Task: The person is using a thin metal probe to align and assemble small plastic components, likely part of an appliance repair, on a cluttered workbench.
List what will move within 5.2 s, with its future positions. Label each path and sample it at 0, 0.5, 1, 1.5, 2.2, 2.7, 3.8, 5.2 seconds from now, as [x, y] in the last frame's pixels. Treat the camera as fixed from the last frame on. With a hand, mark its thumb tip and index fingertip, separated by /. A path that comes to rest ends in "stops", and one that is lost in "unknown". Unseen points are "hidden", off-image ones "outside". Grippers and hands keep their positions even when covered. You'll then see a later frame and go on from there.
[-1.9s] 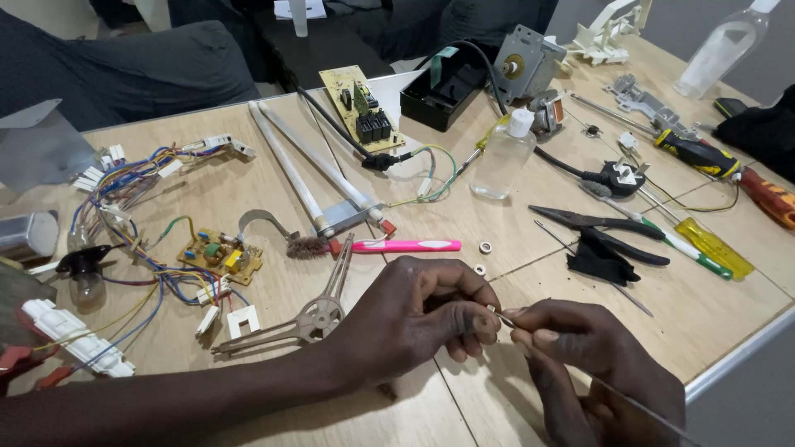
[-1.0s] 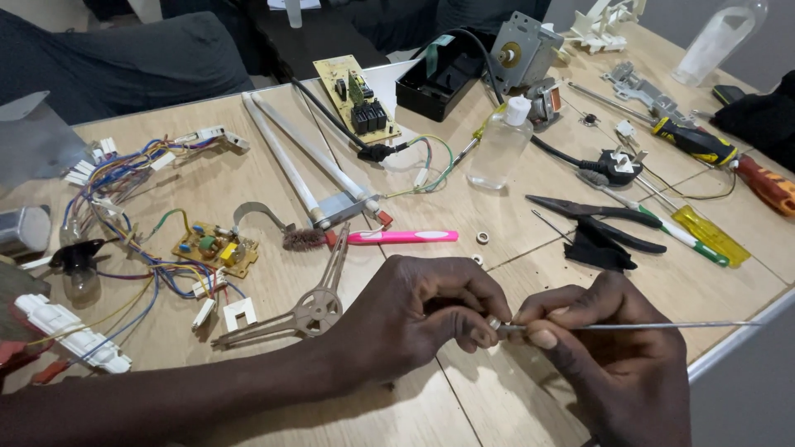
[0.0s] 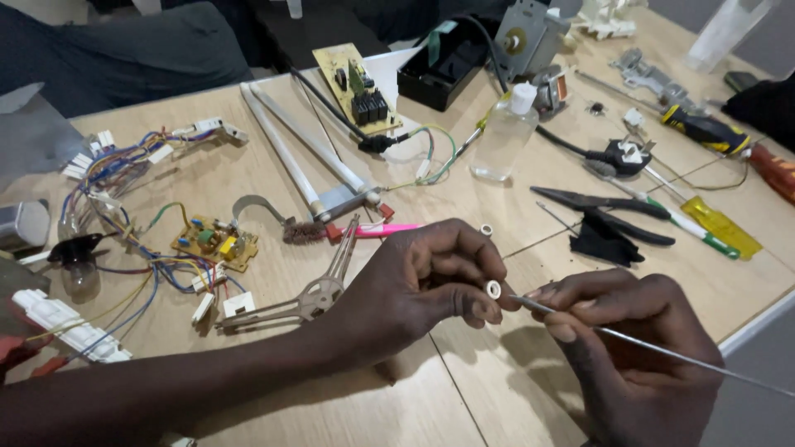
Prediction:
thin metal probe: [656, 348] [658, 367] [645, 374] [635, 373] [625, 358] [622, 360] [617, 359] [635, 357]
left hand: [499, 302]/[498, 277] [498, 293]/[504, 280] [496, 290]/[507, 285] [497, 297]/[513, 286] [494, 289]/[510, 289] [487, 287]/[514, 279] [489, 294]/[497, 282] [486, 290]/[500, 288]
right hand: [558, 311]/[585, 311] [539, 319]/[572, 327] [530, 305]/[558, 322] [526, 305]/[544, 322] [524, 308]/[547, 324] [522, 306]/[547, 318] [518, 307]/[544, 324] [529, 320]/[556, 333]

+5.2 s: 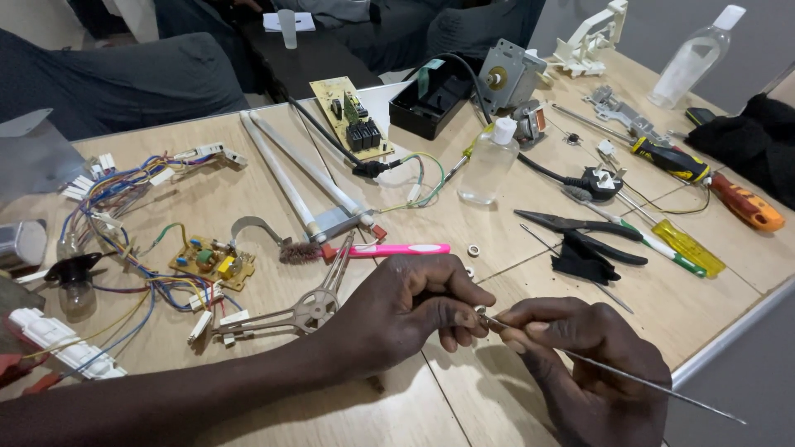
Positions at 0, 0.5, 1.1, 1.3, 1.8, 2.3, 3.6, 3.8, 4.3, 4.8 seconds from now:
thin metal probe: [611, 369] [613, 362] [617, 361] [621, 365] [621, 371] [616, 371] [612, 371] [639, 376] [625, 386] [619, 326]
small white plastic ring: [481, 312] [479, 319] [480, 322] [483, 329] [481, 330] [478, 326] [477, 319] [475, 300] [474, 301] [473, 291]
left hand: [474, 309]/[487, 307] [466, 314]/[484, 313] [462, 312]/[480, 318] [479, 328]/[485, 324] [471, 322]/[484, 326] [458, 317]/[478, 328] [475, 318]/[474, 318] [475, 305]/[472, 291] [477, 309]/[479, 291] [478, 308]/[480, 286]
right hand: [514, 336]/[539, 348] [506, 326]/[535, 346] [507, 328]/[539, 350] [512, 338]/[549, 348] [510, 338]/[540, 350] [505, 335]/[531, 347] [510, 335]/[540, 348] [552, 320]/[582, 342] [522, 327]/[555, 333] [556, 310]/[579, 320]

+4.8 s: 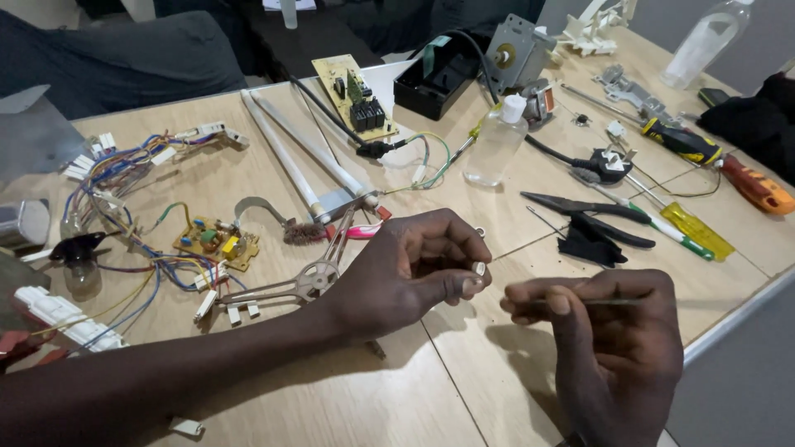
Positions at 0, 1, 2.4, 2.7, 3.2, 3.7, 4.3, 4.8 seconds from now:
thin metal probe: [627, 302] [641, 328] hidden [635, 317] [623, 333] [645, 335] [667, 338] [638, 328]
small white plastic ring: [479, 268] [480, 273] [482, 281] [481, 300] [489, 300] [493, 305] [498, 311] [491, 312]
brown three-armed roller support: [317, 281] [317, 281] [317, 281] [317, 281] [317, 281] [299, 302] [294, 280] [294, 280]
left hand: [484, 285]/[486, 264] [485, 291]/[493, 269] [492, 304]/[500, 280] [483, 313]/[488, 301] [492, 308]/[502, 296] [467, 304]/[470, 291] [502, 323]/[508, 309] [500, 333]/[498, 303]
right hand: [563, 286]/[586, 297] [537, 288]/[549, 300] [542, 283]/[526, 295] [526, 306]/[529, 300] [509, 311]/[522, 303] [533, 297]/[544, 300] [552, 291]/[563, 292] [535, 305]/[563, 306]

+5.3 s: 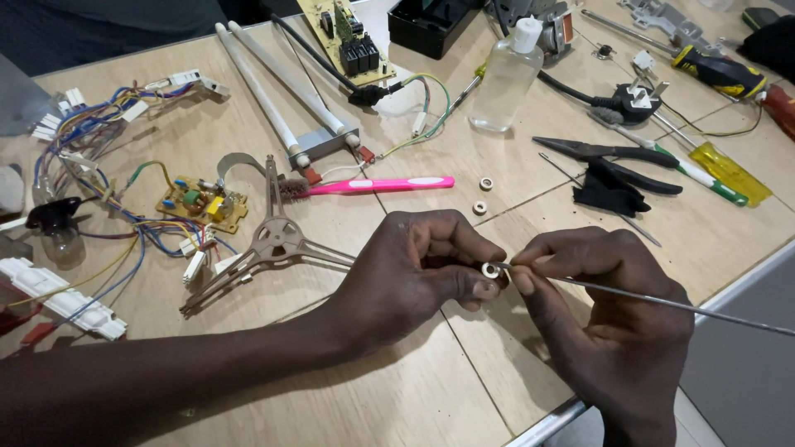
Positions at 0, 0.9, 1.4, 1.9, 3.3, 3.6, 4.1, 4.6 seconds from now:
thin metal probe: [646, 298] [643, 267] [627, 299] [606, 270] [698, 272] [692, 305] [612, 342] [631, 341]
small white plastic ring: [491, 269] [489, 273] [487, 274] [486, 278] [490, 273] [489, 270] [491, 250] [487, 245]
left hand: [495, 287]/[499, 260] [471, 277]/[507, 266] [480, 279]/[508, 272] [483, 286]/[502, 282] [496, 292]/[498, 271] [491, 287]/[499, 267] [491, 260]/[507, 244] [481, 253]/[495, 235]
right hand: [520, 270]/[546, 273] [515, 268]/[526, 264] [523, 283]/[517, 288] [522, 279]/[517, 285] [533, 253]/[527, 259] [531, 253]/[536, 261] [516, 272]/[513, 256] [515, 278]/[507, 267]

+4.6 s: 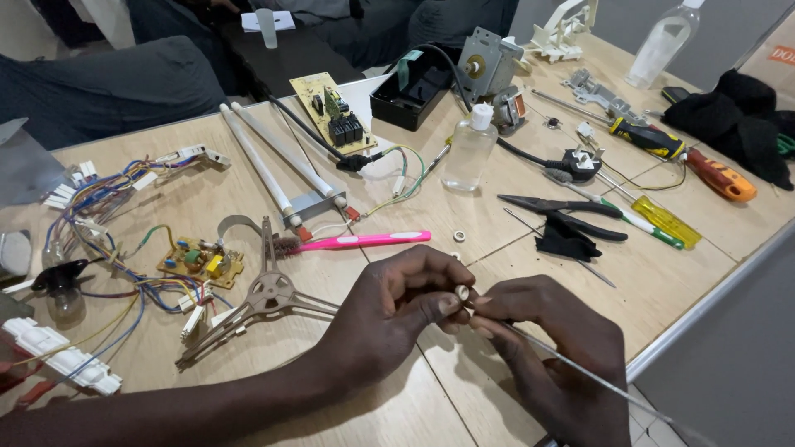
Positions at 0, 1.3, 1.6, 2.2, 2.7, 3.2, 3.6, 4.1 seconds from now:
thin metal probe: [581, 370] [583, 366] [579, 370] [529, 324] [493, 292] stops
small white plastic ring: [462, 293] [468, 297] [471, 304] [474, 309] [475, 314] [470, 302] [469, 307] [468, 314]
small black cloth: [566, 238] [566, 238] [566, 238] [566, 238] [562, 237] [497, 323] [440, 321] [507, 278]
left hand: [457, 301]/[468, 284] [461, 297]/[474, 291] [463, 297]/[480, 305] [471, 303]/[468, 307] [477, 320]/[470, 312] [467, 301]/[471, 296] [462, 311]/[455, 304] [464, 315]/[464, 310]
right hand: [485, 320]/[478, 312] [490, 312]/[508, 323] [484, 319]/[507, 337] [573, 326]/[566, 315] [569, 265]/[572, 240] [529, 308]/[528, 305] [452, 322]/[468, 302] [515, 288]/[533, 298]

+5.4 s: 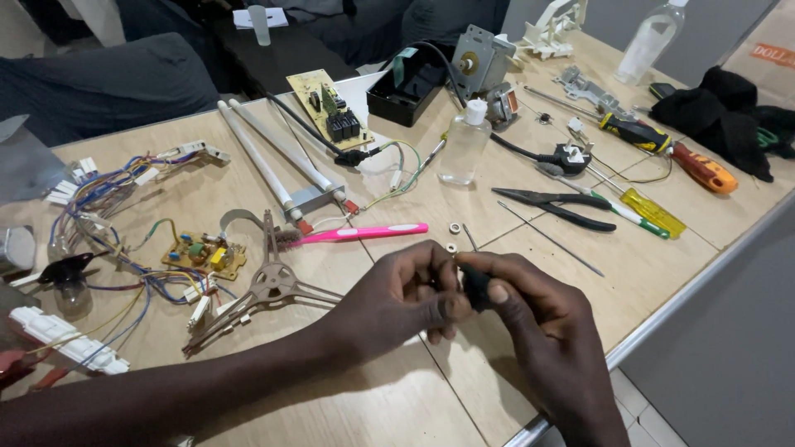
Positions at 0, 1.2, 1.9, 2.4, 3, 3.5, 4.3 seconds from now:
small white plastic ring: hidden [458, 295] [462, 299] [465, 301] hidden hidden [481, 327]
small black cloth: [476, 287] [470, 288] [459, 282] [503, 269] [458, 284] [445, 288] [457, 297]
left hand: [467, 306]/[447, 290] [466, 315]/[464, 292] [461, 313]/[456, 291] [468, 317]/[461, 280] [465, 312]/[458, 270] [462, 304]/[446, 265] [468, 319]/[483, 285]
right hand: [488, 284]/[458, 262] [480, 298]/[495, 299] [467, 303]/[466, 279] [514, 272]/[517, 277] [473, 294]/[474, 293] [461, 306]/[462, 304] [475, 293]/[487, 333]

